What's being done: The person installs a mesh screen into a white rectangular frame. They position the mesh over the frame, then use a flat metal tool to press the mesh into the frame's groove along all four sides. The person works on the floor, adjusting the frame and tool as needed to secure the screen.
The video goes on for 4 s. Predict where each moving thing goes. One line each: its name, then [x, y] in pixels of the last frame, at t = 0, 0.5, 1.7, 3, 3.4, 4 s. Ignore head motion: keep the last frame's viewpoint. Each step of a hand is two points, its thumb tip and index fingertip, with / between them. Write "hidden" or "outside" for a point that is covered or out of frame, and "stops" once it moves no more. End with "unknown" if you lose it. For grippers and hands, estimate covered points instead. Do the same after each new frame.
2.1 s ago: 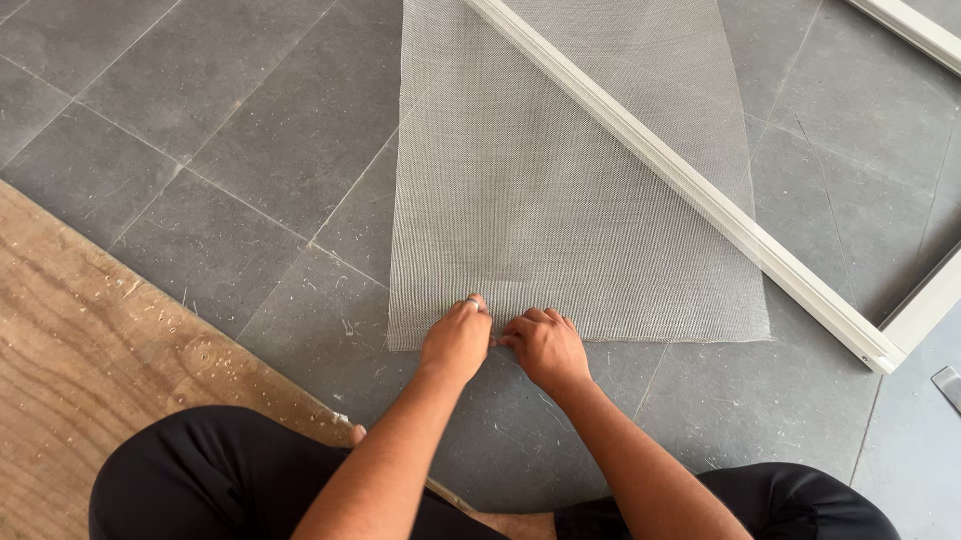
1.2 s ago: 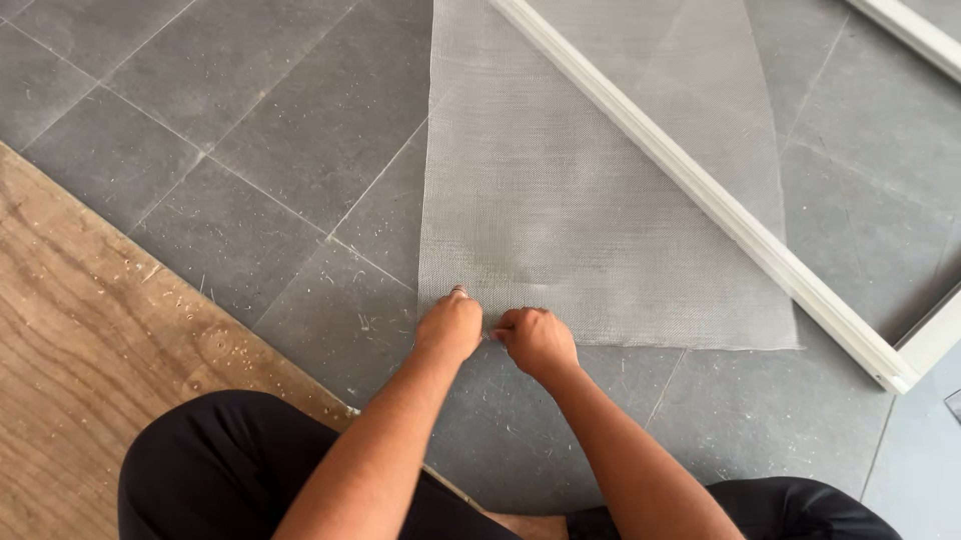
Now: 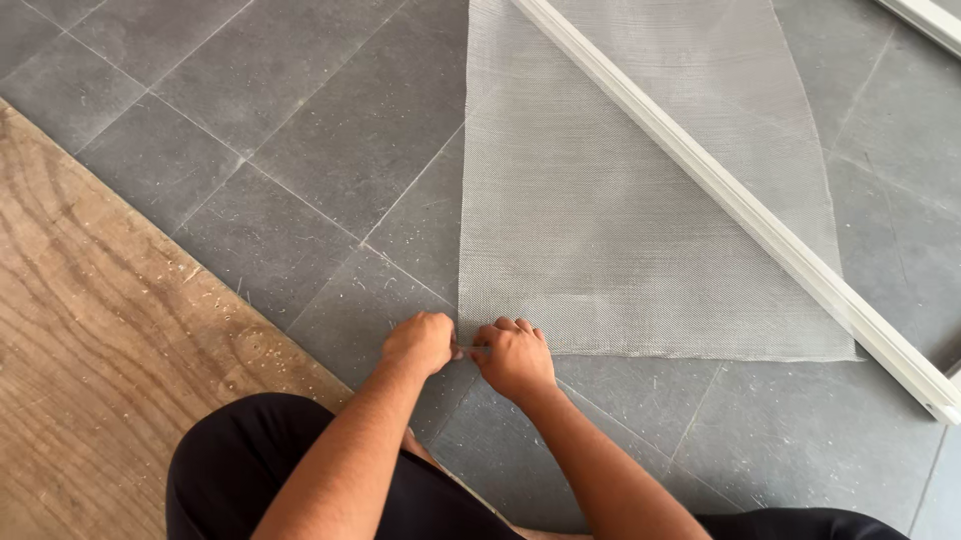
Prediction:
gray mesh screen sheet: [643, 180] [620, 196] [422, 145] [459, 154] [458, 155] [472, 158]
left hand: [458, 356]/[447, 344] [461, 290]/[421, 273] [499, 321]/[481, 333] [632, 355]/[634, 341] [632, 332]/[624, 328] [623, 347]/[626, 340]
right hand: [473, 355]/[480, 342] [485, 430]/[463, 414] [677, 356]/[685, 327] [662, 364]/[654, 352] [654, 345]/[659, 345] [646, 355]/[647, 348]

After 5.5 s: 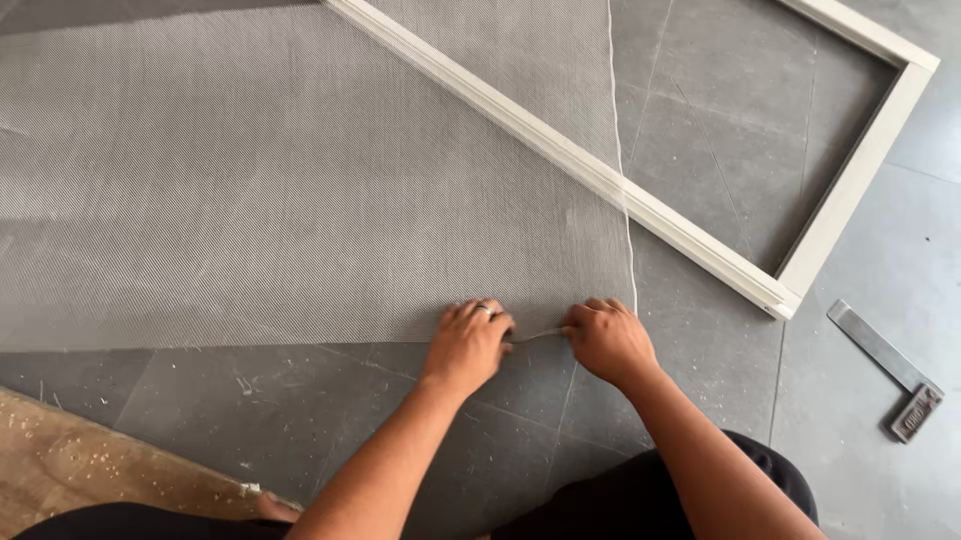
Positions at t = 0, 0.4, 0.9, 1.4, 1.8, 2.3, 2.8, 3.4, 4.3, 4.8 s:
gray mesh screen sheet: [315, 177] [322, 178] [336, 173] [344, 166] [367, 172] [397, 172] [392, 169] [414, 172] [456, 167] [474, 170]
left hand: [508, 347]/[506, 324] [499, 323]/[501, 327] [495, 342]/[492, 325] [503, 328]/[495, 318] [501, 334]/[492, 326] [499, 346]/[495, 328] [485, 316]/[482, 311] [477, 321]/[473, 319] [487, 302]/[483, 301] [484, 328]/[484, 310]
right hand: [559, 331]/[564, 322] [529, 329]/[535, 324] [519, 350]/[525, 333] [534, 320]/[544, 321] [514, 335]/[520, 332] [537, 340]/[544, 333] [510, 324]/[518, 320] [501, 329]/[506, 321] [507, 314]/[513, 309] [517, 334]/[521, 319]

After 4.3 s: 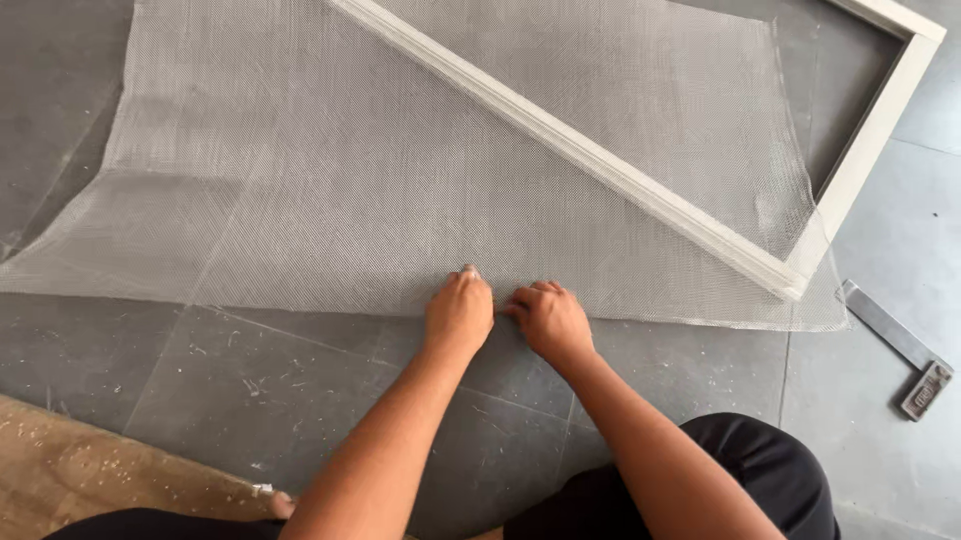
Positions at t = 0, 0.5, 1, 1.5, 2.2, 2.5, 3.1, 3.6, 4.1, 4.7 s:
gray mesh screen sheet: [451, 158] [469, 160] [503, 154] [537, 159] [566, 160] [576, 164] [611, 144] [634, 146] [646, 146] [674, 147]
left hand: [486, 293]/[482, 292] [483, 319]/[483, 301] [498, 289]/[493, 282] [496, 301]/[491, 297] [493, 315]/[488, 304] [496, 295]/[488, 290] [492, 298]/[490, 297] [494, 313]/[492, 296] [507, 285]/[497, 280] [504, 302]/[500, 297]
right hand: [506, 305]/[512, 299] [516, 324]/[521, 309] [533, 296]/[541, 293] [515, 308]/[520, 304] [513, 317]/[519, 307] [522, 300]/[530, 298] [512, 301]/[520, 298] [536, 315]/[542, 300] [524, 294]/[532, 295] [525, 302]/[530, 298]

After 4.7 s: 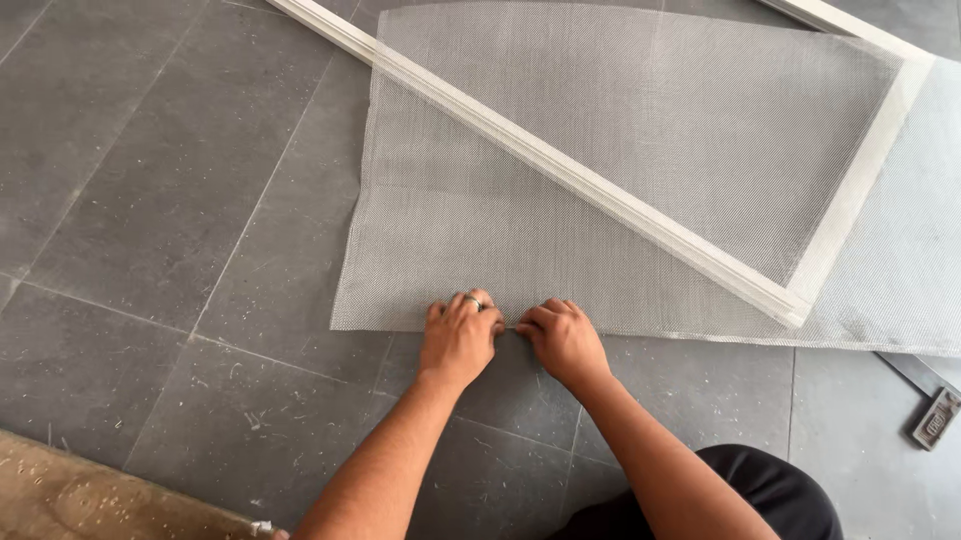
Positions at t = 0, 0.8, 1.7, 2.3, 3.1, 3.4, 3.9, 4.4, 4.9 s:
gray mesh screen sheet: [661, 172] [682, 171] [701, 171] [700, 171] [708, 177] [712, 171] [646, 172] [557, 153] [588, 116]
left hand: [498, 328]/[493, 322] [505, 339]/[500, 320] [495, 334]/[493, 318] [476, 347]/[472, 323] [478, 347]/[473, 320] [470, 333]/[466, 318] [353, 286]/[323, 282] [472, 283]/[470, 285] [530, 196]/[527, 195]
right hand: [518, 327]/[524, 323] [524, 332]/[529, 326] [518, 335]/[521, 325] [525, 331]/[531, 323] [517, 327]/[526, 321] [485, 329]/[491, 322] [585, 339]/[584, 287] [481, 298]/[479, 251] [812, 371]/[833, 382]

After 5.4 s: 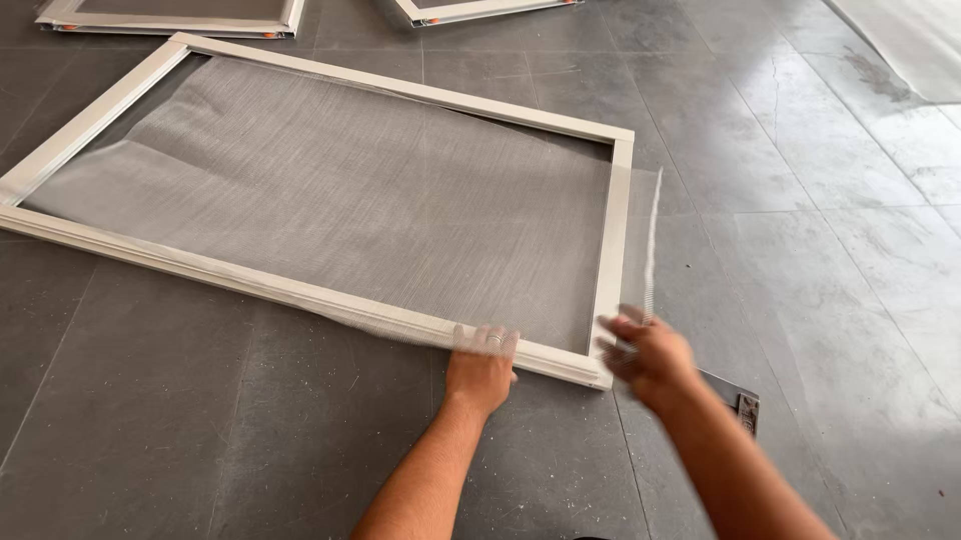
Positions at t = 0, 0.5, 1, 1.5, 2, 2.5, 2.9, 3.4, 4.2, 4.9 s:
gray mesh screen sheet: [375, 202] [317, 327] [249, 352] [160, 388] [217, 352] [221, 340] [258, 317] [261, 340] [270, 371] [279, 402]
white rectangular screen frame: [278, 288] [111, 398] outside outside outside outside stops
metal L-shaped try square: [733, 397] [733, 397] [733, 397] [733, 397] [733, 397] [733, 397] [733, 397] [694, 392] outside outside
left hand: [514, 364]/[514, 331] outside outside outside outside outside outside outside outside outside/[59, 521]
right hand: [624, 323]/[622, 312] outside [493, 432]/[533, 401] [430, 432]/[411, 412] [466, 398]/[477, 378] [488, 441]/[512, 405] [564, 389]/[574, 384] [711, 410]/[735, 427] outside outside

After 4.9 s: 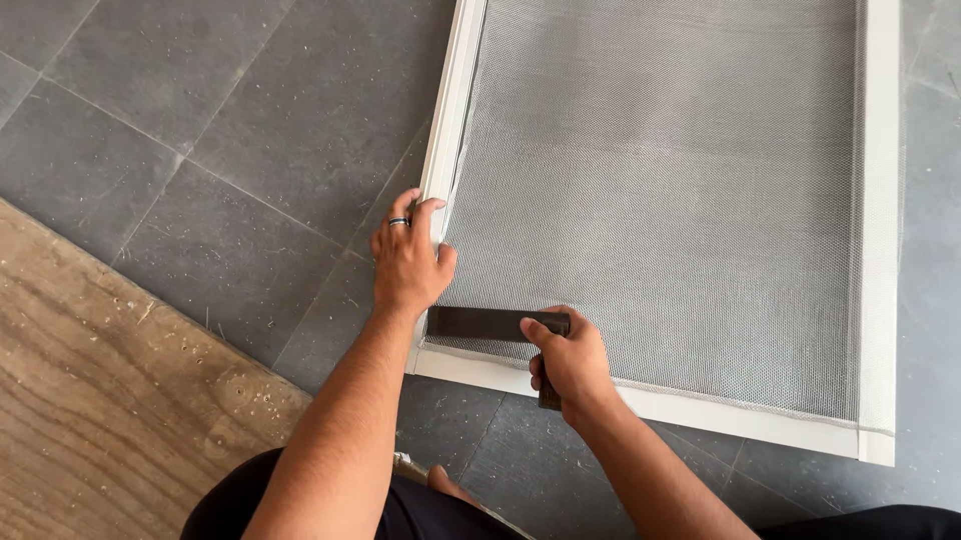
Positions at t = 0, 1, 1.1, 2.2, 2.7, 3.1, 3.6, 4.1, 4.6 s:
gray mesh screen sheet: [661, 187] [663, 182] [660, 176] [656, 161] [634, 156] [628, 157] [637, 170] [637, 190] [639, 187]
metal L-shaped try square: [503, 327] [487, 256] [473, 265] [411, 245] [443, 247] [487, 261] [554, 288] [745, 334] [920, 360]
left hand: [439, 246]/[434, 201] [445, 245]/[440, 200] [446, 244]/[441, 197] [437, 231]/[433, 206] [433, 228]/[428, 207] [431, 228]/[424, 205] [431, 227]/[426, 203] [466, 252]/[451, 220] [649, 436]/[642, 351]
right hand: [524, 326]/[532, 329] [529, 263]/[538, 263] [515, 262]/[526, 261] [450, 262]/[469, 261] [477, 272]/[486, 266] [514, 285]/[521, 277] [577, 315]/[588, 302] [704, 327]/[692, 305] [750, 347]/[765, 337]

